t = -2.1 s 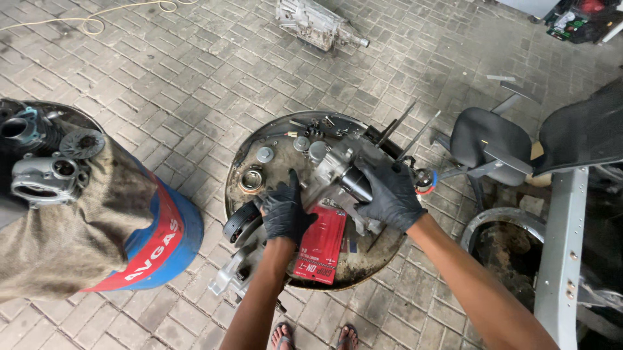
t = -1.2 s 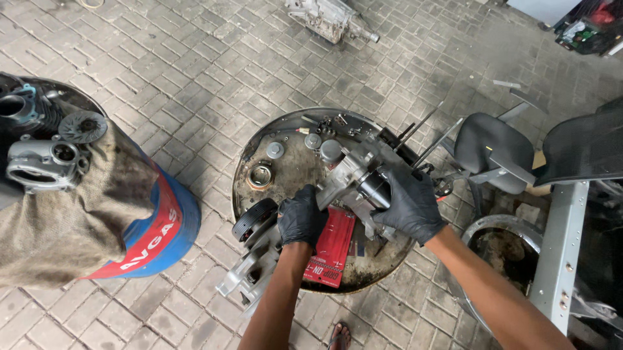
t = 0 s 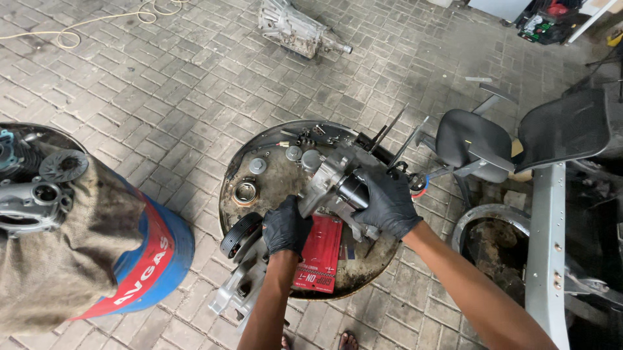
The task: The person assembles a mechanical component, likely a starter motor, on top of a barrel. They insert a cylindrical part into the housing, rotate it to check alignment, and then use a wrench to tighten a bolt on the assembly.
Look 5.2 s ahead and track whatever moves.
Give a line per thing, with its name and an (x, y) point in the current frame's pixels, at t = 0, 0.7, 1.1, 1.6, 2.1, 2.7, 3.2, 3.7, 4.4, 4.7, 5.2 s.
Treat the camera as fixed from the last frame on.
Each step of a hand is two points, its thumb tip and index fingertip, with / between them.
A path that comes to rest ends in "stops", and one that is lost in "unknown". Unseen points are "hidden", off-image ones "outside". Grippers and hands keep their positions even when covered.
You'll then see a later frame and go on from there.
black cylindrical starter motor: (356, 192) (361, 196) (362, 195) (359, 194) (361, 193) (363, 196) (360, 197) (363, 193) (362, 196) (359, 192) (369, 205)
silver scooter engine casing: (321, 188) (322, 188) (322, 187) (319, 188) (317, 192) (319, 192) (323, 192) (327, 185) (333, 184) (333, 180) (332, 195)
left hand: (308, 222)/(297, 208) (307, 220)/(297, 206) (310, 220)/(297, 205) (307, 218)/(295, 206) (310, 214)/(298, 195) (371, 182)/(351, 186) (373, 182)/(351, 187) (372, 182)/(356, 191) (374, 180)/(360, 190) (372, 184)/(357, 189) (385, 178)/(371, 195)
right hand: (347, 217)/(353, 173) (364, 225)/(387, 182) (365, 228)/(389, 205) (362, 218)/(387, 197) (367, 218)/(392, 197) (378, 230)/(391, 203) (401, 209)/(410, 193) (407, 184)/(413, 174) (412, 179)/(416, 177) stops

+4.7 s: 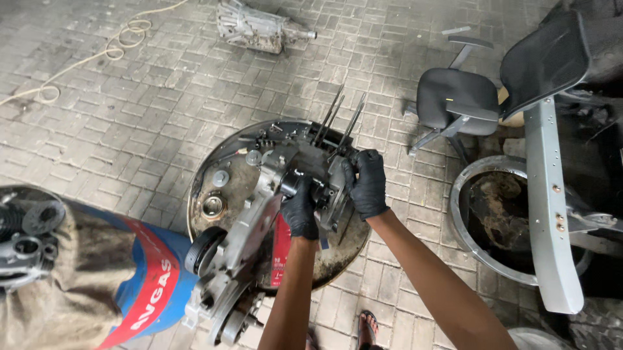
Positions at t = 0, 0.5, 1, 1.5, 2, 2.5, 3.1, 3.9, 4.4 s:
black cylindrical starter motor: (306, 189) (310, 200) (300, 192) (297, 193) (295, 192) (291, 190) (290, 191) (294, 190) (297, 187)
silver scooter engine casing: (270, 185) (274, 199) (264, 192) stops
left hand: (313, 178)/(306, 186) (315, 172)/(314, 189) (298, 172)/(302, 183) (274, 210)/(250, 187) (275, 209)/(253, 190) (271, 211)/(251, 193) stops
right hand: (348, 163)/(353, 166) (348, 162)/(356, 163) (299, 213)/(292, 167) (287, 203)/(285, 174) (283, 205)/(278, 167) (279, 206)/(279, 168) (286, 203)/(280, 167) (289, 204)/(284, 169) (287, 205)/(287, 171)

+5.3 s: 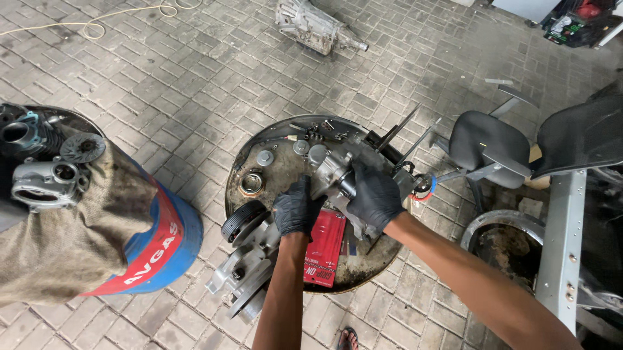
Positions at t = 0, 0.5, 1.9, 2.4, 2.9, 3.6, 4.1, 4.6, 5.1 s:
black cylindrical starter motor: (358, 188) (363, 196) (361, 194) (362, 192) (371, 203) (358, 204) (376, 245) (364, 268) (384, 298)
left hand: (325, 199)/(310, 183) (326, 199)/(307, 180) (324, 201)/(306, 183) (324, 201)/(305, 180) (371, 194)/(377, 175) (361, 205)/(372, 184) (381, 248)/(393, 227) (378, 290)/(363, 247) (365, 318)/(366, 306)
right hand: (349, 204)/(355, 164) (364, 219)/(383, 183) (370, 219)/(385, 203) (365, 215)/(388, 198) (371, 218)/(392, 204) (382, 210)/(385, 215) (390, 226)/(390, 223) (365, 277)/(362, 249) (396, 268)/(366, 266)

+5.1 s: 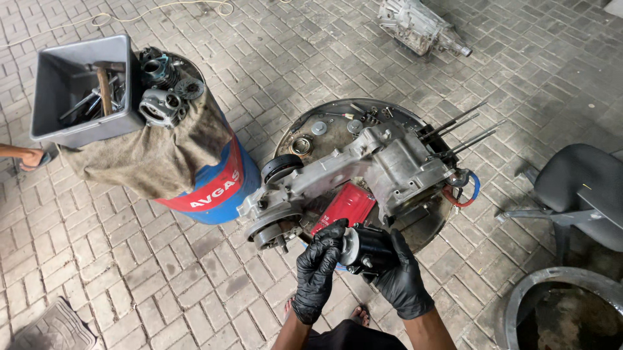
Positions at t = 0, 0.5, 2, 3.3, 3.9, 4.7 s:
black cylindrical starter motor: (367, 250) (343, 271) (161, 209) (110, 131) (121, 133) (128, 141)
left hand: (338, 250)/(342, 240) (304, 263)/(310, 253) (113, 187)/(140, 181) (86, 121)/(99, 119) (100, 131)/(109, 129) (106, 138)/(114, 135)
right hand: (392, 235)/(367, 227) (368, 263)/(338, 257) (173, 222)/(199, 192) (126, 118)/(135, 118) (120, 124)/(132, 121) (133, 137)/(145, 127)

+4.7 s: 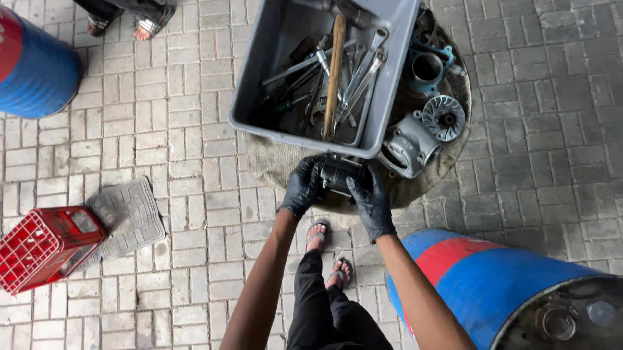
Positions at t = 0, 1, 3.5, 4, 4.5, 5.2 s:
left hand: (319, 162)/(326, 156) (339, 184)/(335, 154) unknown
right hand: (351, 175)/(366, 158) (347, 183)/(363, 170) outside outside outside outside

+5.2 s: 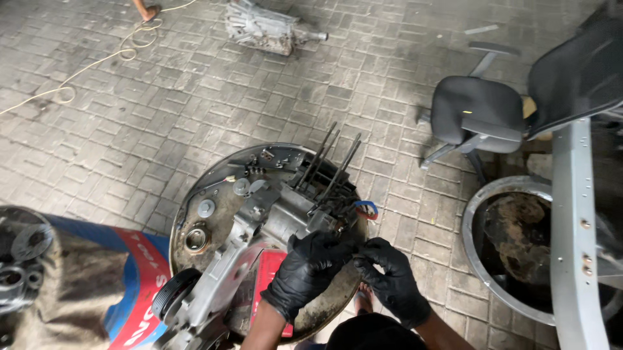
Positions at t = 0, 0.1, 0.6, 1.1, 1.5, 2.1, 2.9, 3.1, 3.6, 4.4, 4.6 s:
thin metal wrench: (358, 256) (351, 255) (338, 242) (324, 271) (325, 273) (328, 283) (328, 267) (323, 263) (349, 242) (349, 232) (355, 235)
left hand: (341, 258)/(355, 245) (339, 250)/(356, 237) (322, 224)/(336, 208) (330, 224)/(331, 209) (332, 227)/(336, 216) (332, 219)/(340, 212) (329, 216)/(336, 205) (330, 214)/(336, 203) (330, 217)/(335, 208) (310, 205)/(329, 197) (321, 214)/(328, 197)
right hand: (357, 262)/(352, 254) (356, 258)/(350, 258) (350, 241)/(341, 245) (348, 234)/(343, 239) (352, 233)/(341, 236) (353, 236)/(339, 250) (350, 239)/(342, 252) (350, 237)/(341, 251) (351, 244)/(349, 240) (351, 235)/(351, 225) (357, 237)/(355, 224)

